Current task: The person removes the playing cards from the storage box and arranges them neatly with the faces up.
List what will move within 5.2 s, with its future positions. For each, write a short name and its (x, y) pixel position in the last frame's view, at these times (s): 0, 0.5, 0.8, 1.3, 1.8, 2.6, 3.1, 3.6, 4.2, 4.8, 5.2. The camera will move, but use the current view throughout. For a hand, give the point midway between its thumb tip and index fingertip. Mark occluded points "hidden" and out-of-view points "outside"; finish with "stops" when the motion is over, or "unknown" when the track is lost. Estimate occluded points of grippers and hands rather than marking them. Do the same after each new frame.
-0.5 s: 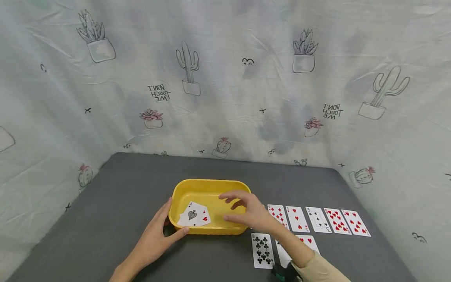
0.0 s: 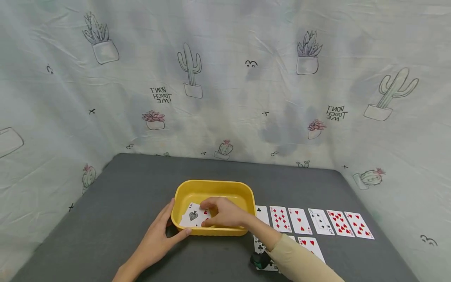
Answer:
ace of spades playing card: (194, 215) (191, 213) (191, 213) (192, 213) (190, 213) (192, 213) (191, 213) (207, 200) (271, 215) (316, 234) (331, 244)
right hand: (197, 218) (194, 214) (193, 215) (193, 215) (192, 215) (192, 212) (193, 212) (210, 200) (275, 215) (321, 234) (337, 245)

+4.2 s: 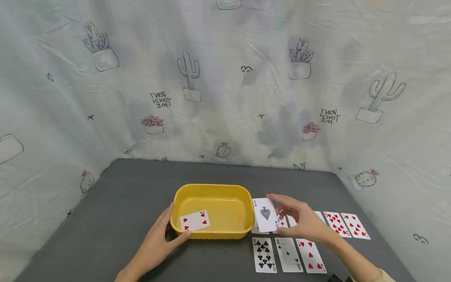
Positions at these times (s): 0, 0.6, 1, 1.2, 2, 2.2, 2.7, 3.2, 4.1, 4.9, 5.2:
ace of spades playing card: (266, 214) (309, 231) (324, 241) (330, 247) (335, 255) stops
four of hearts playing card: (195, 221) (195, 221) (195, 221) (195, 221) (195, 221) (195, 221) (195, 221) (195, 221) (191, 212) (188, 219) (189, 216)
right hand: (271, 214) (315, 233) (331, 243) (338, 250) (339, 254) (335, 244) (282, 217) (224, 217) (191, 218) stops

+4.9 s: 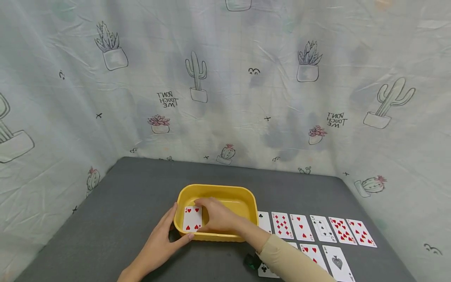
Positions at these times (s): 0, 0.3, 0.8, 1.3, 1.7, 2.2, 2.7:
four of hearts playing card: (192, 219) (194, 216) (223, 199) (295, 223) (335, 241) (356, 258) hidden
right hand: (192, 219) (192, 217) (224, 202) (298, 222) (339, 241) (363, 259) unknown

